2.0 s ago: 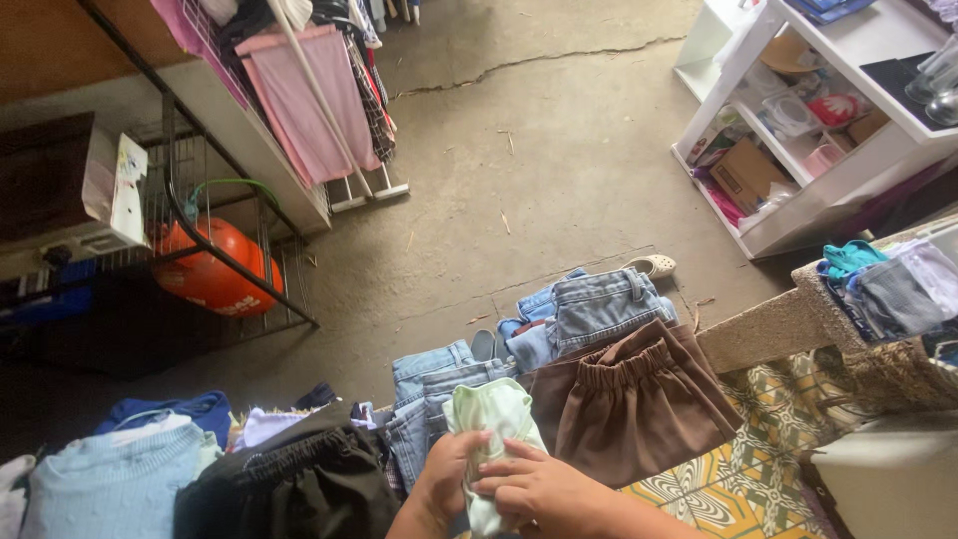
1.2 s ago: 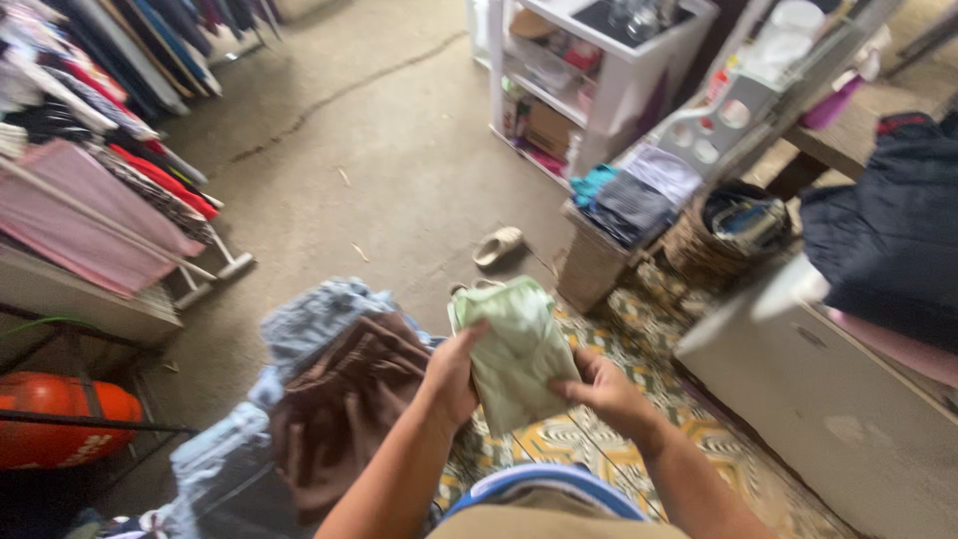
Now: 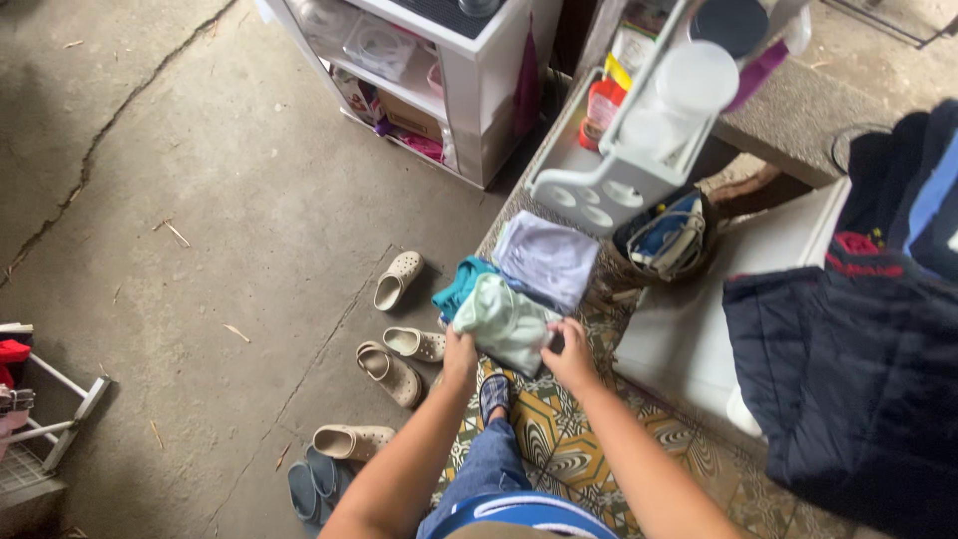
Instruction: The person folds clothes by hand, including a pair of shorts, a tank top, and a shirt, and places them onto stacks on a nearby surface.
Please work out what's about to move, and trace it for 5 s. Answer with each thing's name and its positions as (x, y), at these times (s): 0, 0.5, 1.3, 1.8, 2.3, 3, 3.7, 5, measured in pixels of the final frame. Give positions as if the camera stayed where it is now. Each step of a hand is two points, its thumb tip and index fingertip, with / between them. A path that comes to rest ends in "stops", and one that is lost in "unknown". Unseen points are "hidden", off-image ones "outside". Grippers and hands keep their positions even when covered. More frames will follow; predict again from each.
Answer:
light green tank top: (506, 322) (504, 308) (529, 252) stops
left hand: (469, 330)/(468, 310) (532, 339)/(525, 302) (510, 477)/(495, 461) outside outside outside outside outside
right hand: (538, 346)/(550, 320) (529, 367)/(535, 304) (537, 438)/(509, 402) outside outside outside outside outside

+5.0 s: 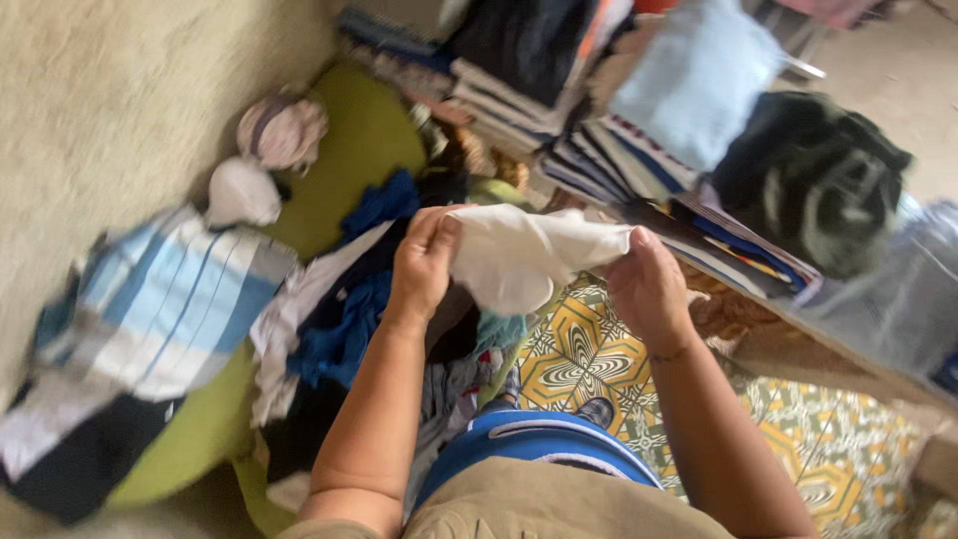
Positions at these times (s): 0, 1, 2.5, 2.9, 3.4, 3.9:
small white shorts: (527, 255) (729, 331) outside outside outside outside
left hand: (459, 225)/(470, 218) (672, 276)/(705, 267) outside outside outside outside
right hand: (630, 235)/(605, 229) (804, 350)/(799, 325) outside outside outside outside

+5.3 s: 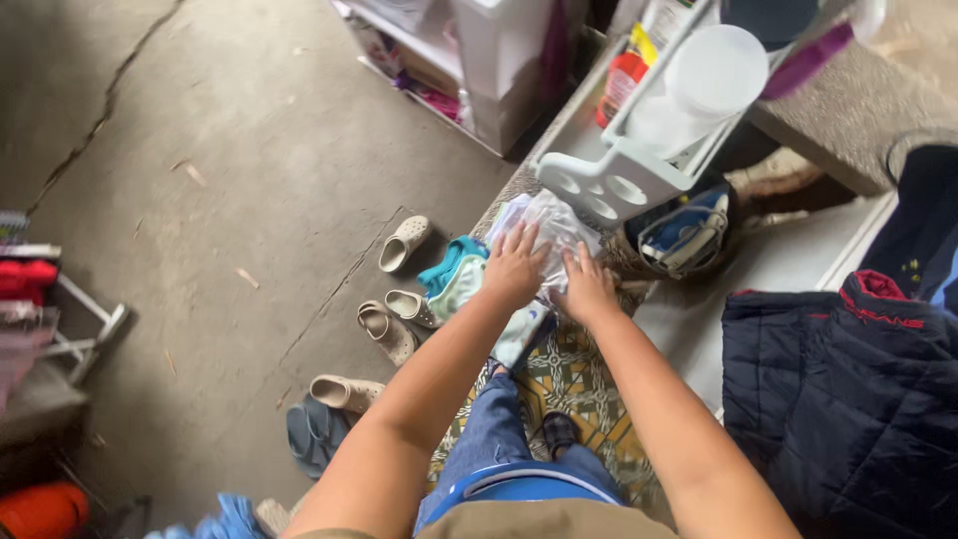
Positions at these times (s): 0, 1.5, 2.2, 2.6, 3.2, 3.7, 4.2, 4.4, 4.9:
left hand: (536, 271)/(548, 241) outside outside outside outside outside outside outside outside
right hand: (549, 293)/(567, 247) outside outside outside outside outside outside outside outside

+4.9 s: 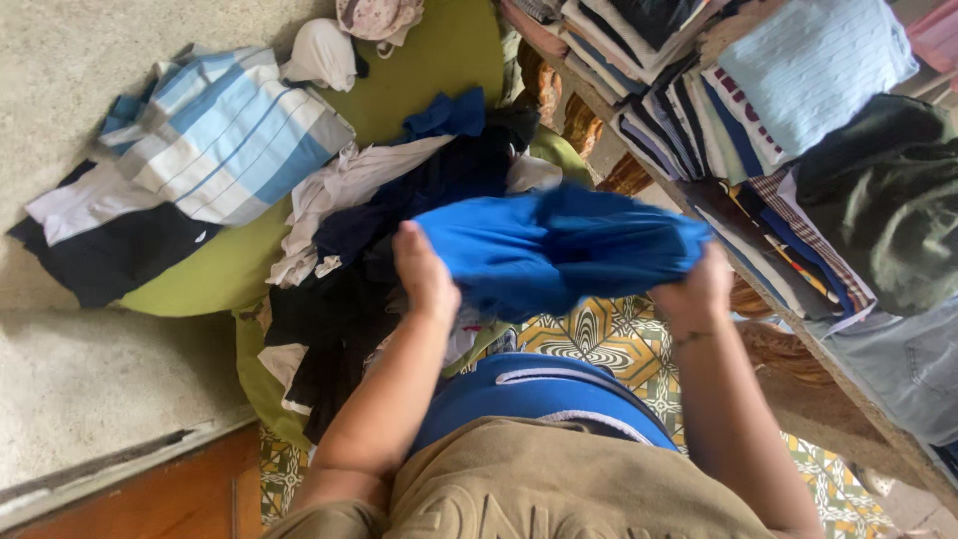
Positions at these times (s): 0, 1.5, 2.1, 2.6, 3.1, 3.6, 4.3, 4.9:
blue Adidas T-shirt with red logo: (554, 252) (542, 248) (554, 185) (566, 204) (685, 351) (741, 353) (703, 387) (758, 331)
left hand: (408, 222)/(418, 216) (545, 147)/(555, 147) outside/(440, 12) outside (672, 285)/(673, 282) (754, 318)/(761, 321) (729, 335)/(733, 351) (736, 387)/(784, 356)
right hand: (698, 232)/(661, 212) (777, 207)/(703, 185) (763, 297)/(767, 288) (841, 384)/(810, 370) (763, 387)/(747, 335) (699, 426)/(681, 378) (842, 439)/(814, 406) (823, 394)/(810, 379)

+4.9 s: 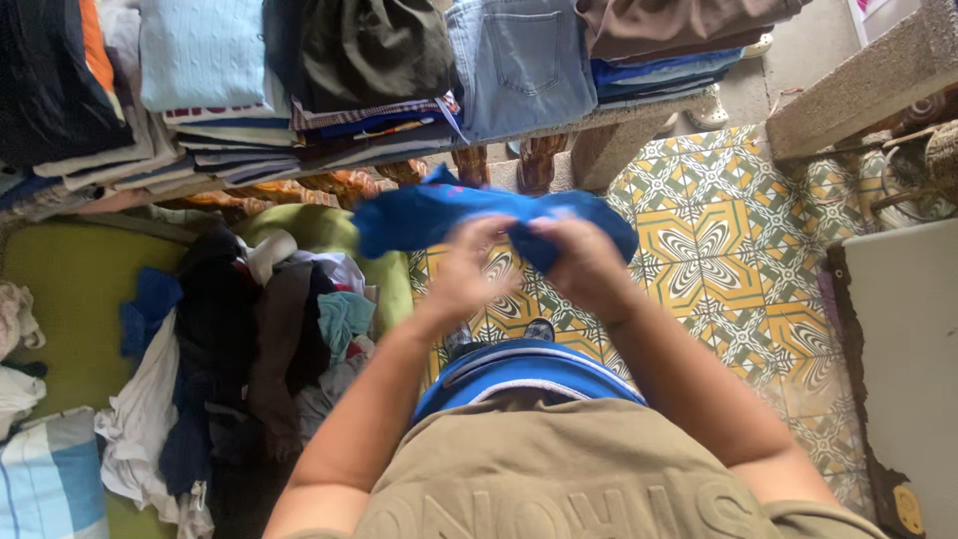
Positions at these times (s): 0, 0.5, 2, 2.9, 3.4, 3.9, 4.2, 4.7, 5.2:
blue Adidas T-shirt with red logo: (494, 217) (503, 270) (487, 177) (511, 187) (519, 193) (522, 211) (442, 233) (488, 251) (556, 232)
left hand: (510, 282)/(502, 231) (461, 231)/(470, 200) (298, 198)/(299, 186) (279, 201)/(295, 185) (301, 206)/(301, 182) (274, 179)/(270, 157) (257, 133)/(238, 106) (458, 265)/(448, 250) (443, 285)/(428, 263)
right hand: (543, 224)/(533, 221) (518, 293)/(510, 246) (685, 79)/(666, 74) (738, 78)/(739, 72) (765, 119)/(756, 107) (763, 188)/(735, 198) (612, 295)/(602, 290) (475, 239)/(452, 251) (743, 121)/(710, 130)

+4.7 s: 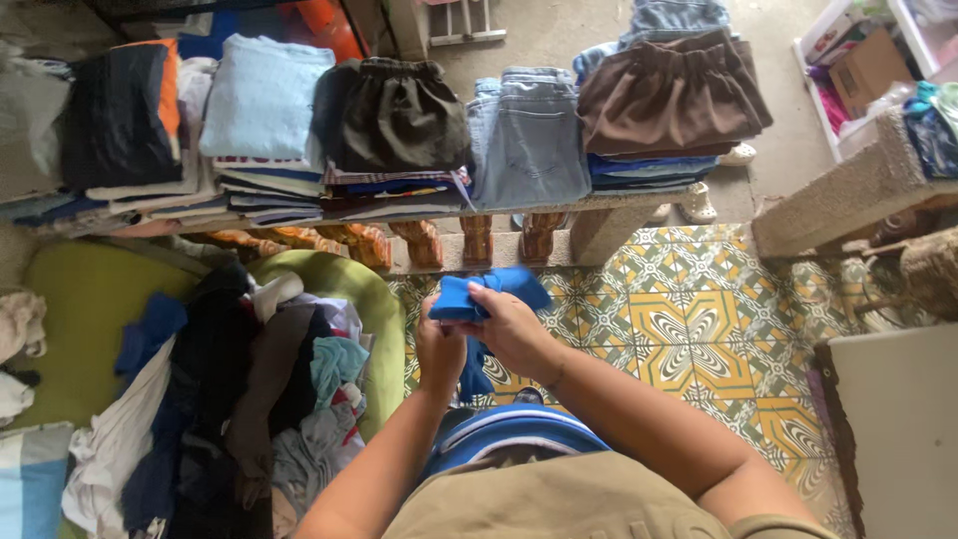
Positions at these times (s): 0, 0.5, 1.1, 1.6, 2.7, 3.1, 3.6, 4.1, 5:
blue Adidas T-shirt with red logo: (486, 299) (550, 285) (523, 250) (617, 308) (844, 471) outside outside outside outside
left hand: (457, 311)/(449, 296) (442, 327)/(431, 305) (210, 209)/(213, 211) (329, 239)/(342, 234) (752, 105)/(762, 105) outside outside outside outside
right hand: (476, 287)/(453, 296) (712, 204)/(685, 208) (818, 225)/(804, 239) (886, 304)/(893, 241) outside outside outside unknown

